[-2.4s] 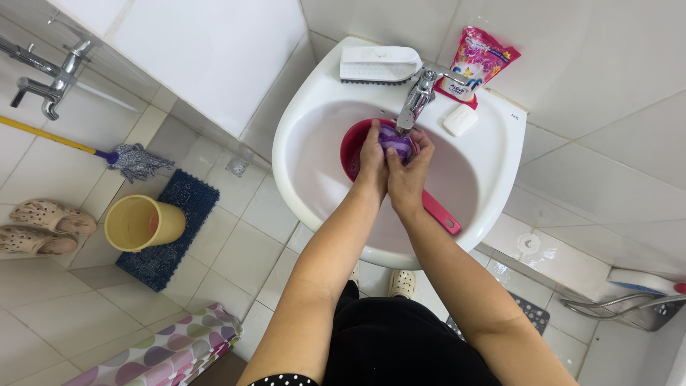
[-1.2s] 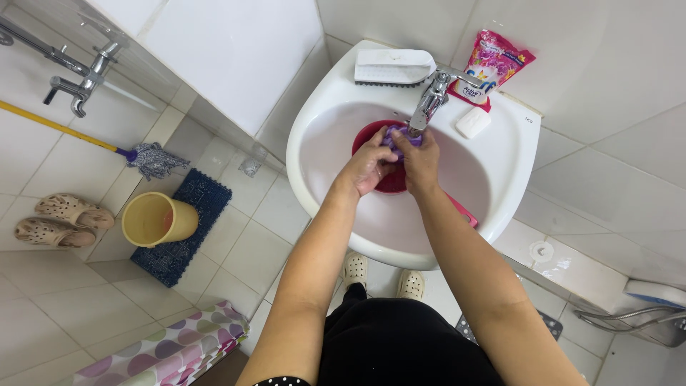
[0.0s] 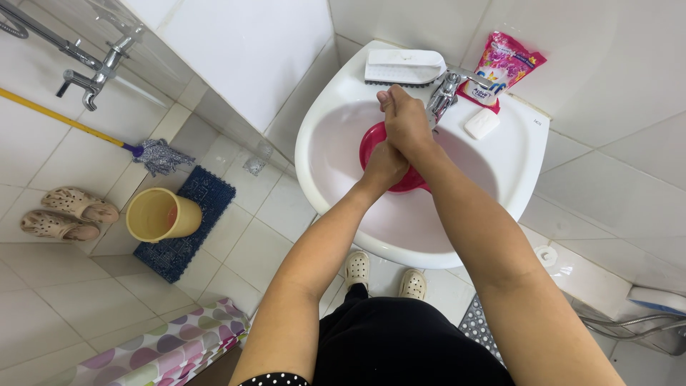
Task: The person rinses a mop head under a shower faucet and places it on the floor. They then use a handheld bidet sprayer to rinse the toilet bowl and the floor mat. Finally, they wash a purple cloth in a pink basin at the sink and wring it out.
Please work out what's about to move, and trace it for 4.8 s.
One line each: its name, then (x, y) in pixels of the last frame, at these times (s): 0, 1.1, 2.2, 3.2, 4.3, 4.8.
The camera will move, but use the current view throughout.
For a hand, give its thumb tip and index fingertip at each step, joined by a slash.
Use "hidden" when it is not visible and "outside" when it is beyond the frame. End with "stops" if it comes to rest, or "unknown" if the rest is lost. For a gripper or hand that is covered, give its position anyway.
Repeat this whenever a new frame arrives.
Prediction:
purple striped cloth: hidden (414, 140) (414, 154) (392, 178) (498, 109) (433, 154)
pink plastic water dipper: (390, 159) (390, 159) (390, 159) (390, 159) (395, 151) (423, 182)
left hand: (410, 148)/(410, 148) (403, 147)/(407, 122) (403, 154)/(408, 145) (413, 190)/(411, 186) (479, 95)/(489, 66) unknown
right hand: (381, 92)/(387, 107) (422, 141)/(428, 126) (415, 149)/(430, 133) (372, 141)/(384, 167) (421, 202)/(428, 205) (437, 227)/(442, 227)

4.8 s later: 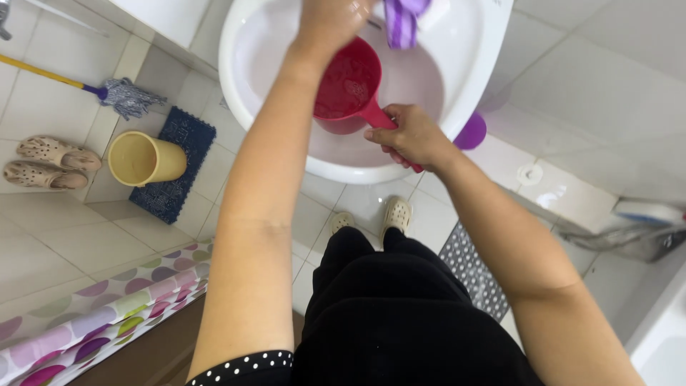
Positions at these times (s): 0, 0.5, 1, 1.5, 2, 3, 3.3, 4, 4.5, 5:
purple striped cloth: (358, 46) (279, 110) (402, 235) (411, 270) (392, 300) (378, 357) (405, 373) outside outside outside
pink plastic water dipper: (348, 84) (419, 185) (499, 258) (499, 249) (478, 255) (479, 288) (487, 290) (362, 299) (400, 342) (385, 355)
right hand: (367, 135)/(376, 136) (443, 267)/(444, 247) (501, 307)/(500, 301) (499, 274)/(498, 274) (483, 282)/(485, 278) (493, 306)/(490, 297) (497, 310)/(496, 306) (398, 327)/(387, 314) (438, 366)/(429, 352) (431, 373)/(423, 358)

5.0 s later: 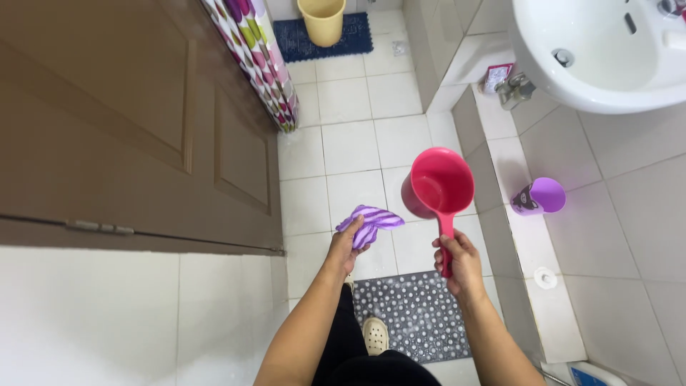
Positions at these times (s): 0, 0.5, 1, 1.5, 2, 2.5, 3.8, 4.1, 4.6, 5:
purple striped cloth: (370, 223) (375, 137) (451, 53) outside outside outside outside outside outside (585, 8)
pink plastic water dipper: (439, 184) (520, 30) outside outside outside outside outside stops
chrome sink faucet lever: (674, 6) (674, 6) (674, 6) (674, 6) (674, 6) outside outside outside hidden hidden
left hand: (361, 216)/(365, 219) (368, 126)/(373, 131) (446, 54)/(438, 38) outside outside outside outside outside outside outside
right hand: (446, 233)/(443, 226) (501, 125)/(503, 119) (598, 51)/(604, 47) (606, 43)/(603, 50) (585, 57)/(590, 65) (587, 45)/(605, 47) outside outside (574, 1)/outside (570, 47)/(578, 36)

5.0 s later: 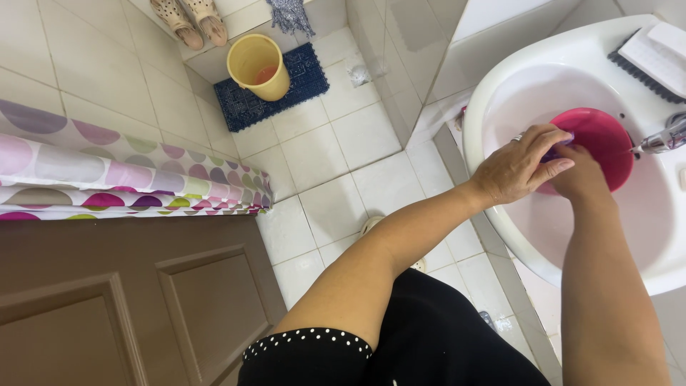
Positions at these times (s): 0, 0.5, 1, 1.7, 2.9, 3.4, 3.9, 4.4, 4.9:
yellow bucket: (257, 66) (257, 66) (257, 66) (257, 66) (257, 66) (257, 66) (264, 63) (338, 79) (334, 67)
left hand: (567, 166)/(567, 135) (566, 160)/(556, 158) (563, 159)/(552, 161) (547, 139)/(548, 128) (249, 60)/(254, 60) (245, 82)/(250, 90) (267, 83)/(265, 82) (318, 92)/(313, 89) outside
right hand: (549, 162)/(557, 144) (539, 156)/(535, 148) (535, 155)/(532, 150) (561, 131)/(566, 122) (252, 60)/(247, 36) (265, 86)/(260, 66) (283, 80)/(300, 71) (343, 100)/(351, 99) (337, 58)/(352, 60)

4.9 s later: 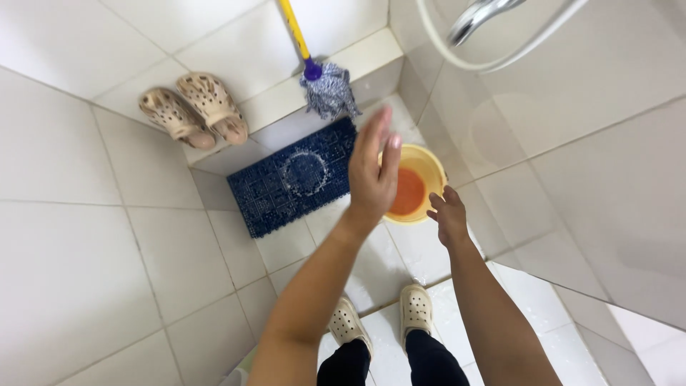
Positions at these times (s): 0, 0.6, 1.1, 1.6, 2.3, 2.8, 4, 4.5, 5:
yellow bucket: (411, 183) (411, 183) (411, 183) (411, 183) (411, 183) (411, 183) (404, 181) (379, 214) (371, 233)
chrome shower faucet lever: (474, 19) outside outside outside outside outside hidden hidden hidden
left hand: (396, 139)/(387, 112) outside outside outside (489, 16)/(471, 7) (436, 97)/(468, 11) (325, 197)/(327, 197) (311, 191)/(322, 196) (309, 189)/(314, 182)
right hand: (431, 196)/(446, 189) (473, 104)/(473, 85) (480, 83)/(476, 60) (514, 136)/(514, 113) (441, 169)/(445, 149) (420, 202)/(426, 186) (438, 177)/(441, 169) (410, 199)/(407, 189) (398, 206)/(399, 196)

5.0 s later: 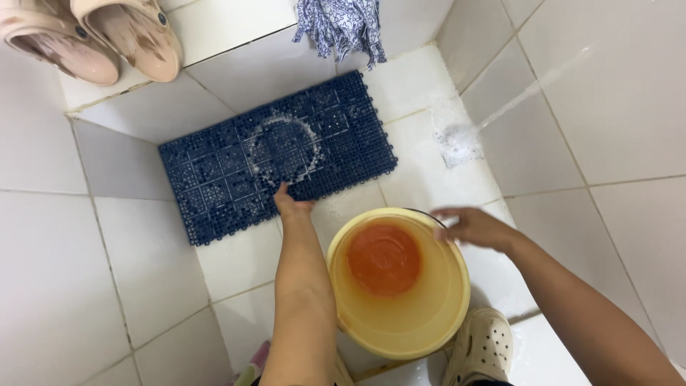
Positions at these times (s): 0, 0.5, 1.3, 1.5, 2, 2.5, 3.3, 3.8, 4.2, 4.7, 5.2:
yellow bucket: (397, 281) (379, 289) stops
blue plastic grid mat: (278, 157) (310, 153) (500, 188) (563, 137) (541, 106) (599, 125) (613, 143) (567, 150) (569, 153) (607, 135) (561, 180)
left hand: (284, 179)/(294, 169) (294, 172)/(300, 167) (373, 186)/(389, 207) (403, 187)/(396, 205) (543, 0)/outside (608, 26)/outside outside outside (490, 21)/outside (570, 3)/outside (498, 70)/(521, 28)
right hand: (437, 225)/(436, 207) (452, 113)/(451, 114) (523, 75)/(528, 30) (581, 32)/outside (575, 49)/outside (606, 75)/(632, 36) (672, 77)/outside outside outside outside outside

